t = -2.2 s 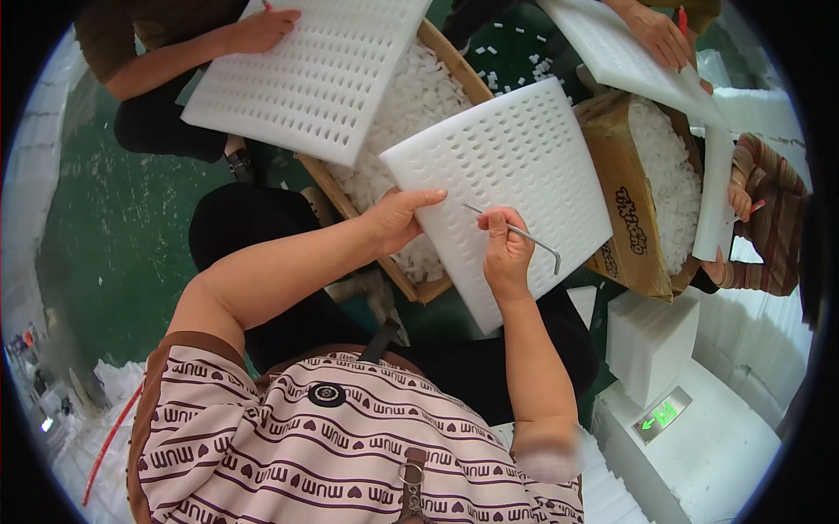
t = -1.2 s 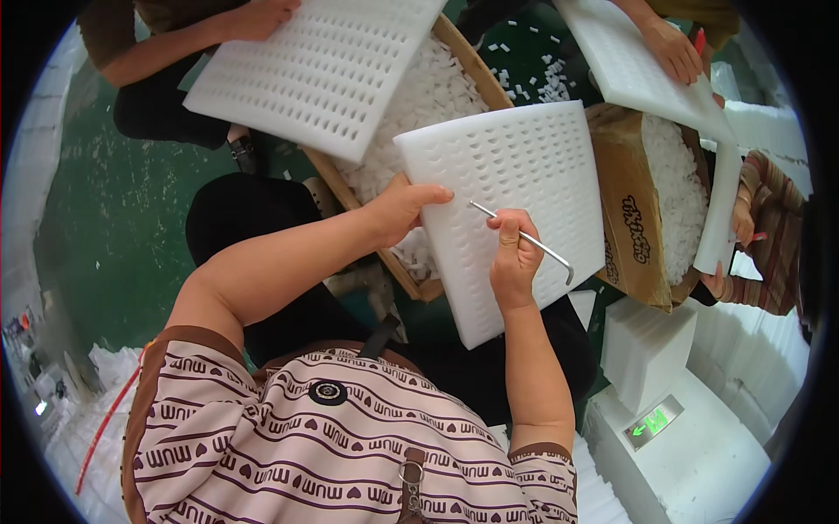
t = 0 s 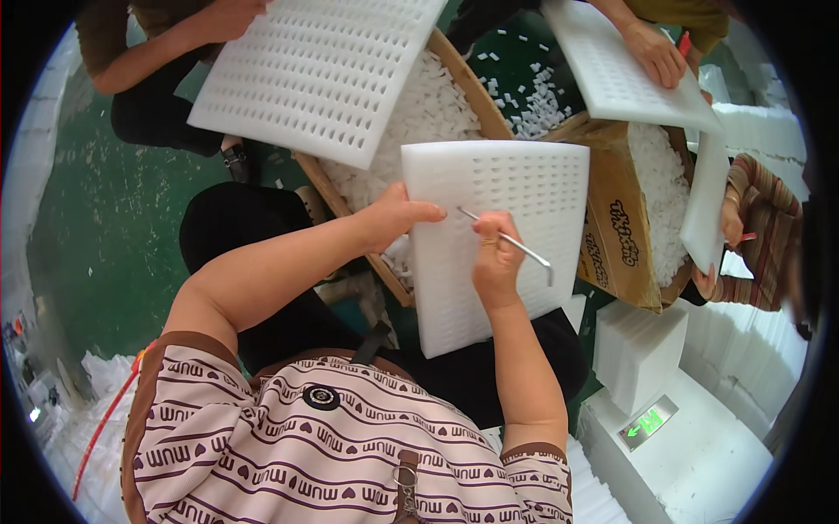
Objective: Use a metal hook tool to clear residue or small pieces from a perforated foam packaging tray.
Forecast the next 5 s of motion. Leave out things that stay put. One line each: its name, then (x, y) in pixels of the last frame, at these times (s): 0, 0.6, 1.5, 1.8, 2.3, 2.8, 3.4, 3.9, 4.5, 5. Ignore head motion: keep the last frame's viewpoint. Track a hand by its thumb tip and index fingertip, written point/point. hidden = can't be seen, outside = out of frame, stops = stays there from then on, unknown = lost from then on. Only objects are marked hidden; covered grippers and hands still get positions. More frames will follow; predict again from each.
white perforated foam tray: (496, 233) (492, 229) (438, 262) (452, 255) (443, 252) (443, 254) (442, 252) (450, 244) stops
metal hook tool: (510, 240) (492, 248) (454, 244) (487, 269) (478, 246) (479, 247) (478, 240) (489, 236) (500, 227) (514, 213)
left hand: (437, 215)/(448, 191) (428, 212)/(442, 191) (392, 193)/(411, 180) (424, 196)/(440, 188) (422, 197)/(437, 191) (420, 196)/(438, 187) (417, 201)/(436, 181) (418, 195)/(434, 182) (425, 193)/(440, 174) (426, 193)/(444, 173)
right hand: (478, 222)/(472, 229) (461, 223)/(458, 228) (428, 222)/(419, 228) (459, 236)/(449, 236) (448, 219)/(443, 220) (445, 221)/(440, 221) (458, 218)/(449, 216) (459, 209)/(450, 210) (477, 201)/(462, 205) (494, 186)/(474, 193)

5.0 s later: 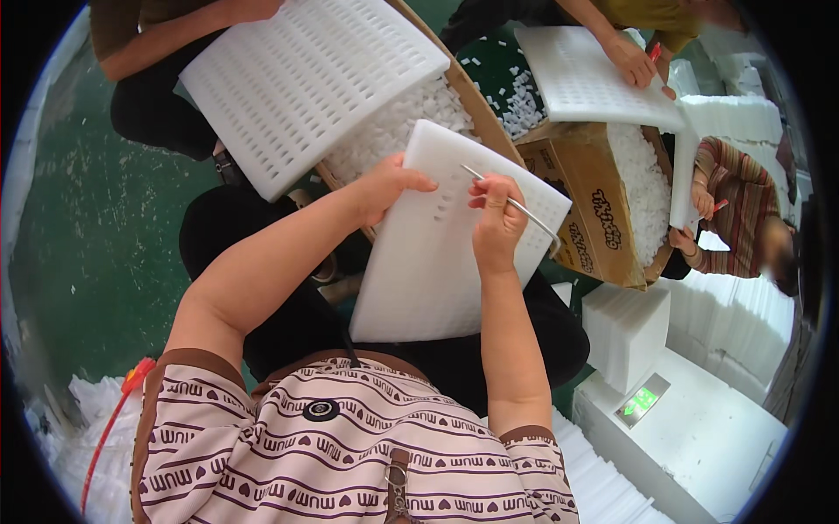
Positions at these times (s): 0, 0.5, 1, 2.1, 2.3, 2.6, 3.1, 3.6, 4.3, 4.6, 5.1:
white perforated foam tray: (448, 238) (446, 239) (446, 238) (446, 240) (443, 238) (460, 246) (519, 259) (522, 299) (522, 289) (513, 281) (514, 248)
metal hook tool: (515, 204) (522, 195) (518, 198) (503, 201) (564, 211) (549, 185) (545, 107) (563, 172) (522, 202) (505, 212) (497, 169)
left hand: (429, 189)/(443, 170) (431, 188)/(444, 164) (430, 187)/(443, 166) (432, 184)/(444, 172) (431, 182)/(444, 170) (438, 185)/(454, 174) (450, 177)/(473, 164) (465, 203)/(482, 191) (455, 234)/(463, 230) (439, 231)/(446, 227) (414, 224)/(421, 216)
right hand: (496, 179)/(477, 187) (505, 170)/(484, 179) (498, 174)/(479, 185) (481, 185)/(468, 199) (551, 183)/(532, 184) (529, 149)/(525, 153) (509, 108)/(516, 121) (522, 160)/(526, 167) (498, 177)/(506, 184) (489, 181)/(497, 189) (489, 184)/(482, 183)

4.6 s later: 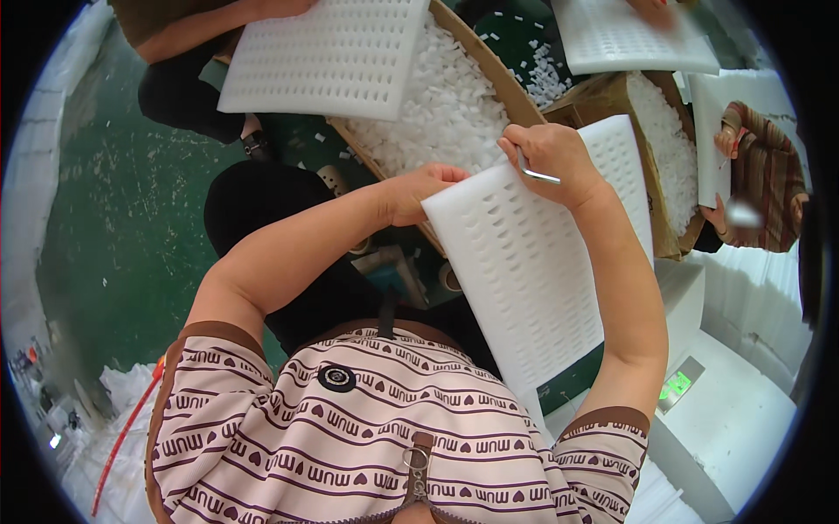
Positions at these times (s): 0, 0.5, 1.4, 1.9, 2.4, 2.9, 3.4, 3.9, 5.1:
white perforated foam tray: (544, 242) (543, 208) (529, 197) (522, 176) (529, 169) (527, 172) (533, 178) (538, 183) (544, 198)
metal hook tool: (532, 172) (519, 126) (525, 264) (505, 259) (525, 239) (522, 232) (522, 211) (502, 205) (540, 188)
left hand: (467, 194)/(474, 190) (442, 188)/(449, 181) (443, 185)/(462, 170) (430, 172)/(449, 162) (434, 160)/(455, 157) (441, 162)/(463, 162) (444, 163)/(466, 163) (444, 163)/(473, 169) (461, 177)/(474, 167)
right hand: (513, 141)/(522, 149) (512, 140)/(506, 140) (502, 235)/(489, 246) (476, 216)/(472, 231) (500, 208)/(489, 225) (495, 200)/(488, 219) (482, 183)/(478, 203) (473, 171)/(475, 196) (518, 150)/(499, 176)

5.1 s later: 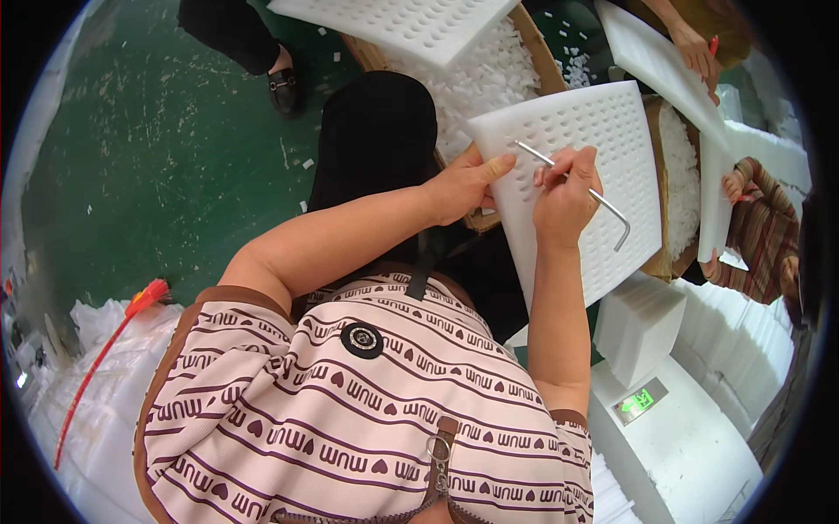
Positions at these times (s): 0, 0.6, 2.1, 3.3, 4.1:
white perforated foam tray: (577, 194) (572, 185) (544, 218) (562, 216) (562, 227)
metal hook tool: (581, 185) (601, 195) (582, 119) (588, 225) (575, 206)
left hand: (505, 157)/(515, 150) (506, 162)/(511, 147) (493, 168)/(505, 164) (520, 178)/(538, 170) (534, 194)/(550, 182)
right hand: (568, 145)/(545, 164) (617, 175)/(585, 185) (582, 90)/(582, 105) (584, 185)/(559, 191) (560, 162)/(554, 185)

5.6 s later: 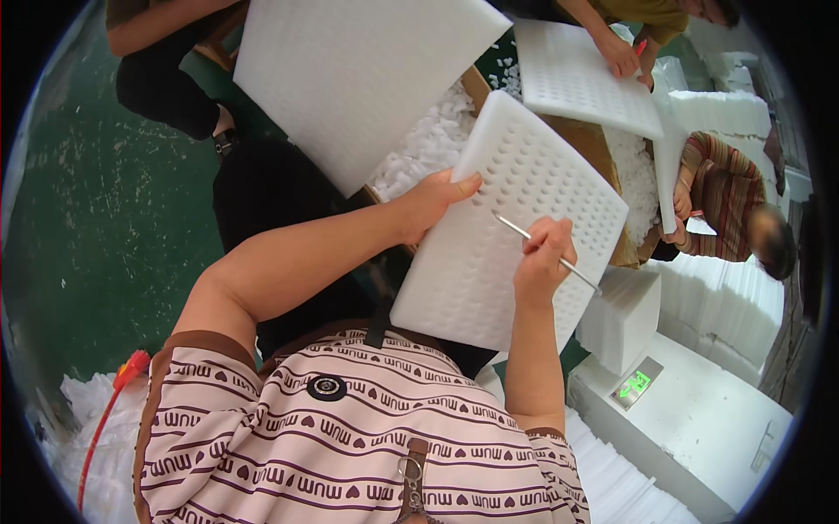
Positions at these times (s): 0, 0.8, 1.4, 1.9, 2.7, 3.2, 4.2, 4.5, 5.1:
white perforated foam tray: (511, 238) (519, 238) (514, 233) (517, 233) (520, 231) (516, 220) stops
metal hook tool: (548, 252) (508, 266) (542, 256) (548, 257) (547, 228) (546, 259) (534, 250) (529, 255) (546, 246)
left hand: (478, 184)/(486, 188) (480, 191)/(488, 194) (476, 187)/(487, 189) (476, 184)/(485, 192) (451, 195)/(465, 191) (457, 213)/(474, 193) (460, 223)/(478, 198) stops
right hand: (550, 225)/(527, 245) (500, 212)/(488, 237) (527, 225)/(508, 248) (548, 226)/(524, 249) (555, 201)/(532, 219) (557, 225)/(527, 252) (514, 213)/(503, 234) (521, 219)/(507, 239) (534, 211)/(516, 236)

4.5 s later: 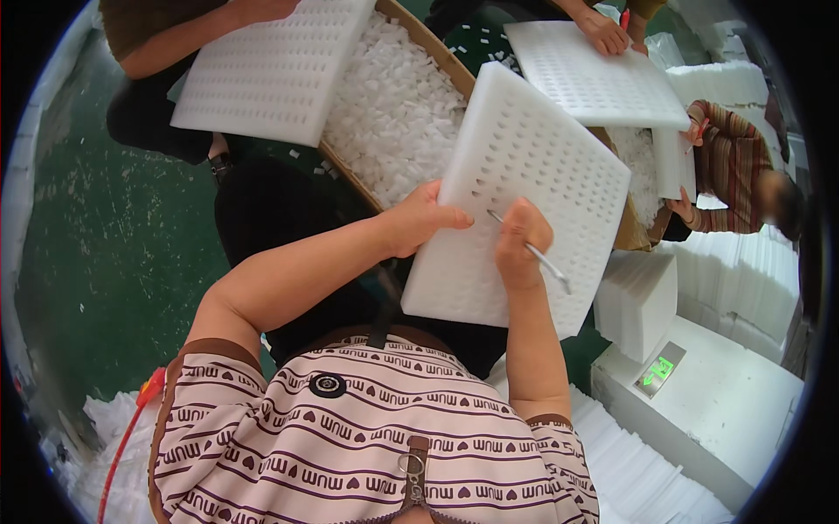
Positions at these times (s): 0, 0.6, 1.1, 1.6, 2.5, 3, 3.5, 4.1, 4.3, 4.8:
metal hook tool: (531, 248) (548, 237) (544, 231) (529, 223) (526, 237) (493, 239) (510, 252) (540, 244) (510, 243) (528, 256)
left hand: (460, 222)/(478, 198) (464, 218)/(477, 192) (465, 213)/(482, 185) (460, 216)/(476, 188) (462, 188)/(473, 185) (464, 189)/(475, 188) (465, 185)/(475, 186) (459, 179)/(471, 182) (464, 181)/(476, 184) (465, 177)/(478, 180)
right hand: (519, 211)/(508, 233) (531, 203)/(517, 229) (544, 199)/(522, 227) (515, 193)/(506, 217) (514, 204)/(506, 227) (484, 191)/(480, 216) (496, 213)/(495, 233) (516, 212)/(506, 237) (485, 206)/(482, 233) (503, 218)/(501, 243)

